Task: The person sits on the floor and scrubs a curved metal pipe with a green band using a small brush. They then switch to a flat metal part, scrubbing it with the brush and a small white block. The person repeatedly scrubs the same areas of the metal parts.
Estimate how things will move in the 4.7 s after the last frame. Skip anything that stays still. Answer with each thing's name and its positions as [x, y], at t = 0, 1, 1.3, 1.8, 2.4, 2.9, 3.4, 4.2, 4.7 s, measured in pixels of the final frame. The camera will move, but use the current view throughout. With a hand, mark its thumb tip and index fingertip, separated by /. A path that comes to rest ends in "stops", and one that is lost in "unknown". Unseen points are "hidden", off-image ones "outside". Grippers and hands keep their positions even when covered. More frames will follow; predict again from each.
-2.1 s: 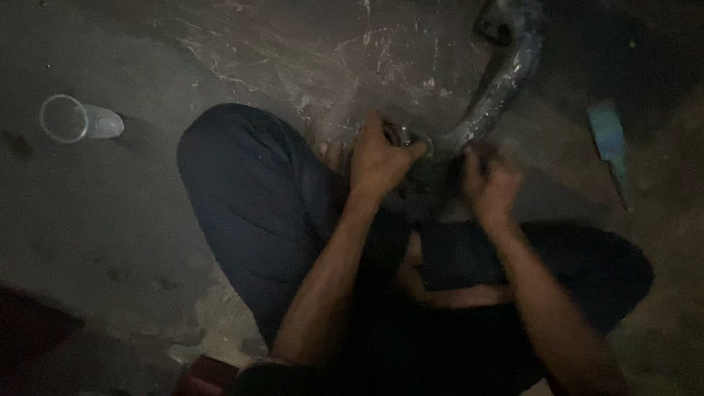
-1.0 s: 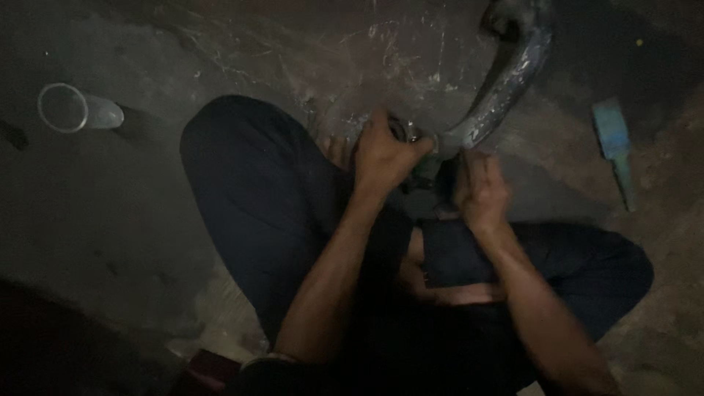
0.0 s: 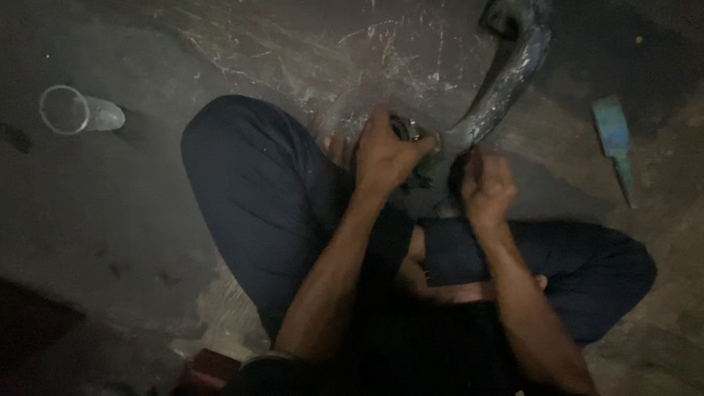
curved metal pipe with green band: [497, 99] [497, 101] [498, 98] [492, 105] [497, 108] [498, 104] [498, 109] [514, 110] [511, 108]
flat metal scraper blade: [475, 161] [464, 170] [467, 171] [470, 173] [459, 182] [458, 178] [469, 180] [547, 161] [527, 161]
left hand: [433, 142]/[394, 117] [438, 139]/[400, 116] [436, 139]/[401, 117] [438, 137]/[403, 110] [438, 136]/[404, 113] [438, 136]/[396, 115] [434, 130]/[395, 117] [413, 146]/[421, 150] [413, 145]/[420, 146]
right hand: [475, 166]/[474, 160] [469, 174]/[469, 156] [468, 170]/[467, 162] [463, 163]/[469, 153] [456, 175]/[461, 166] [456, 169]/[457, 173] [467, 168]/[464, 176] [523, 151]/[530, 159] [510, 149]/[516, 162]

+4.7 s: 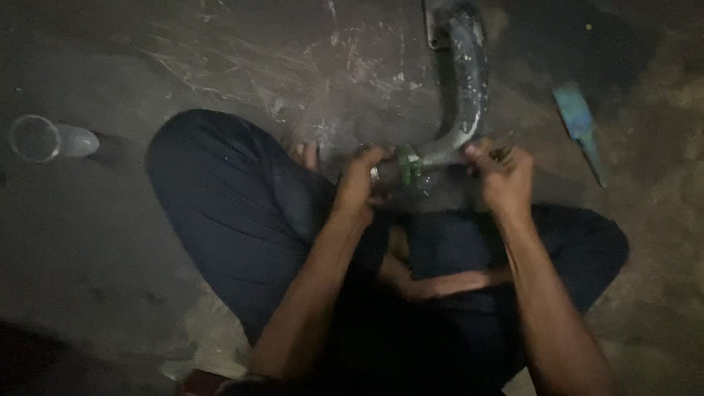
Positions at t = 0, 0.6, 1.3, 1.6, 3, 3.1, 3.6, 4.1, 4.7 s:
curved metal pipe with green band: [470, 106] [453, 112] [436, 110] [439, 107] [438, 113] [439, 111] [427, 117] [419, 122] [418, 128]
flat metal scraper blade: [493, 155] [497, 149] [492, 119] [472, 127] [454, 119] [491, 111] [452, 120] [443, 127] [472, 124]
left hand: [382, 150]/[389, 150] [397, 144]/[363, 113] [394, 163]/[403, 113] [407, 162]/[410, 109] [383, 164]/[399, 116] [393, 164]/[411, 119] [405, 194]/[425, 158] [389, 232]/[410, 206] [397, 233]/[412, 223]
right hand: [475, 145]/[483, 157] [481, 146]/[478, 157] [464, 122]/[463, 132] [456, 131]/[461, 140] [441, 123]/[443, 139] [462, 117]/[462, 132] [439, 118]/[445, 133] [426, 133]/[430, 151] [446, 125]/[449, 132]

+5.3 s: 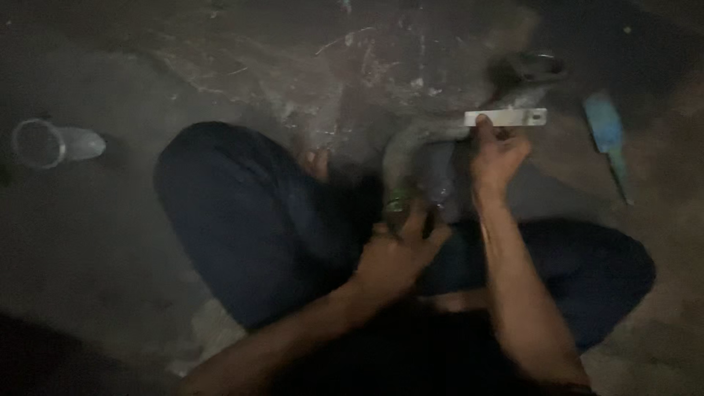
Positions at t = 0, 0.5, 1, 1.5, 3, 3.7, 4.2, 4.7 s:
curved metal pipe with green band: [440, 129] [438, 120] [442, 127] [441, 125] [448, 130] [455, 114] [450, 98] [446, 98]
flat metal scraper blade: [506, 118] [458, 120] [452, 140] [446, 145] [441, 181] [508, 129] [504, 105] [498, 99]
left hand: [419, 237]/[440, 221] [420, 238]/[436, 227] [413, 234]/[433, 225] [418, 236]/[439, 220] [407, 248]/[434, 226] [410, 216]/[425, 131] [400, 194]/[416, 120] [399, 192]/[414, 125]
right hand: [497, 119]/[479, 124] [438, 125]/[449, 134] [425, 142]/[434, 145] [420, 147]/[424, 141] [424, 177]/[419, 169] [487, 116]/[488, 131] [491, 104]/[492, 109] [480, 111]/[479, 109]

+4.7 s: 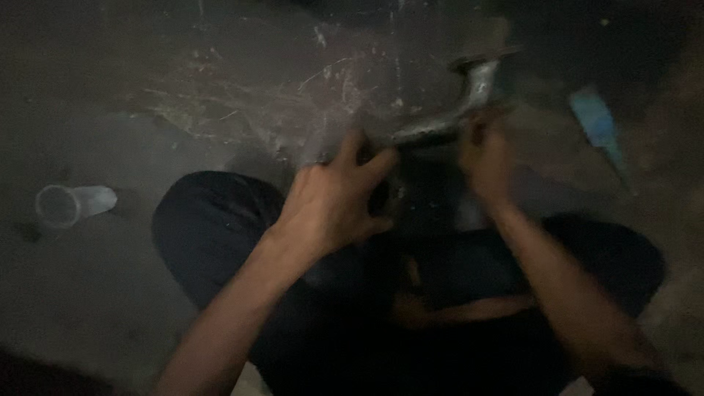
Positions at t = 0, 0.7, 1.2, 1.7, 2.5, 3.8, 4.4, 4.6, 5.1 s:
curved metal pipe with green band: [421, 130] [419, 133] [415, 135] [412, 135] [408, 135] [413, 127] [424, 126] [420, 128] [430, 123]
flat metal scraper blade: [486, 116] [491, 107] [483, 107] [484, 106] [468, 93] [445, 104] [461, 140] [461, 138] [438, 149]
left hand: [386, 223]/[394, 158] [388, 223]/[396, 155] [387, 223]/[396, 154] [385, 226]/[393, 151] [393, 212]/[397, 152] [395, 222]/[400, 151] [399, 223]/[402, 148] [396, 221]/[398, 142] [403, 211]/[405, 144]
right hand: [470, 129]/[469, 127] [476, 124]/[483, 124] [467, 121]/[479, 109] [469, 114]/[472, 119] [452, 105]/[454, 112] [428, 113]/[434, 122] [455, 143]/[443, 136] [450, 138]/[450, 145] [435, 146]/[437, 145]

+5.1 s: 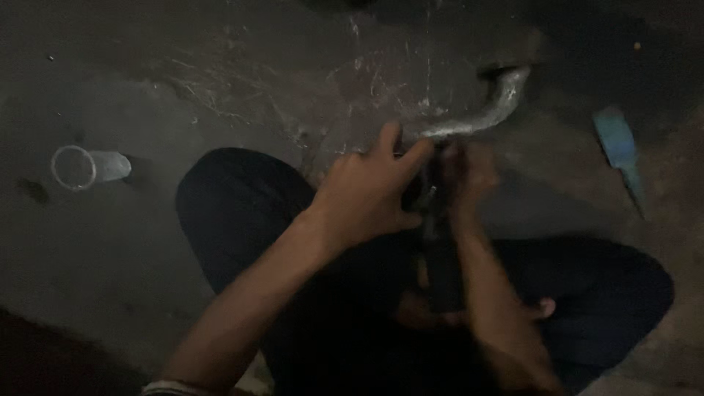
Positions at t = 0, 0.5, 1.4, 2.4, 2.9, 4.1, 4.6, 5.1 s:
curved metal pipe with green band: [451, 129] [454, 133] [458, 134] [622, 243] [409, 156] [445, 141] stops
flat metal scraper blade: [453, 156] [444, 164] [491, 163] [488, 200] [487, 219] [456, 183] [495, 163] [543, 139]
left hand: [414, 214]/[423, 147] [410, 220]/[420, 148] [421, 229]/[429, 150] [530, 267]/[550, 187] [337, 104]/[326, 63] [375, 168]/[415, 130] [376, 172]/[406, 137] [373, 172]/[407, 139]
right hand: [451, 153]/[452, 153] [439, 161]/[442, 153] [482, 149]/[479, 145] [464, 183]/[475, 171] [464, 216]/[465, 208] [479, 176]/[483, 160] [501, 163]/[501, 142] [522, 146]/[526, 137]

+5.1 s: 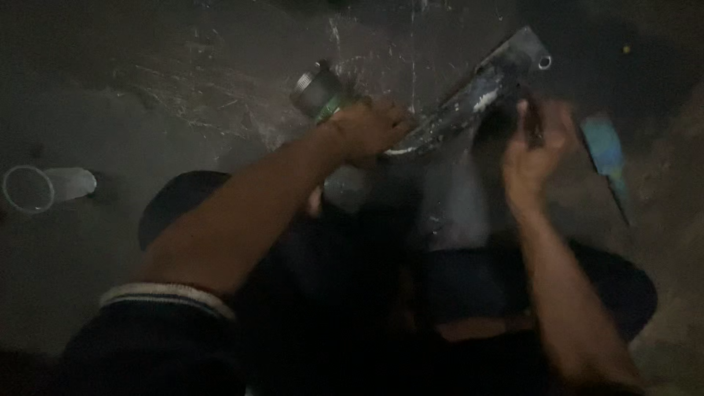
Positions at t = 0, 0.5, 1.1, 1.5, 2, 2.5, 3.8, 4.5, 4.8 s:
flat metal scraper blade: [532, 119] [542, 107] [541, 112] [544, 112] [542, 108] [542, 117] [549, 113] [553, 102] [557, 106]
left hand: [372, 160]/[405, 128] [370, 161]/[400, 130] [368, 166]/[404, 123] [366, 177]/[403, 133] [364, 176]/[399, 132] [363, 172]/[394, 131] stops
right hand: [514, 126]/[517, 119] [530, 104]/[541, 107] [527, 93]/[553, 98] [531, 97]/[540, 100] [526, 90]/[540, 87] [517, 101]/[534, 101] [530, 98]/[537, 105] [527, 94]/[568, 104] [530, 92]/[546, 106]

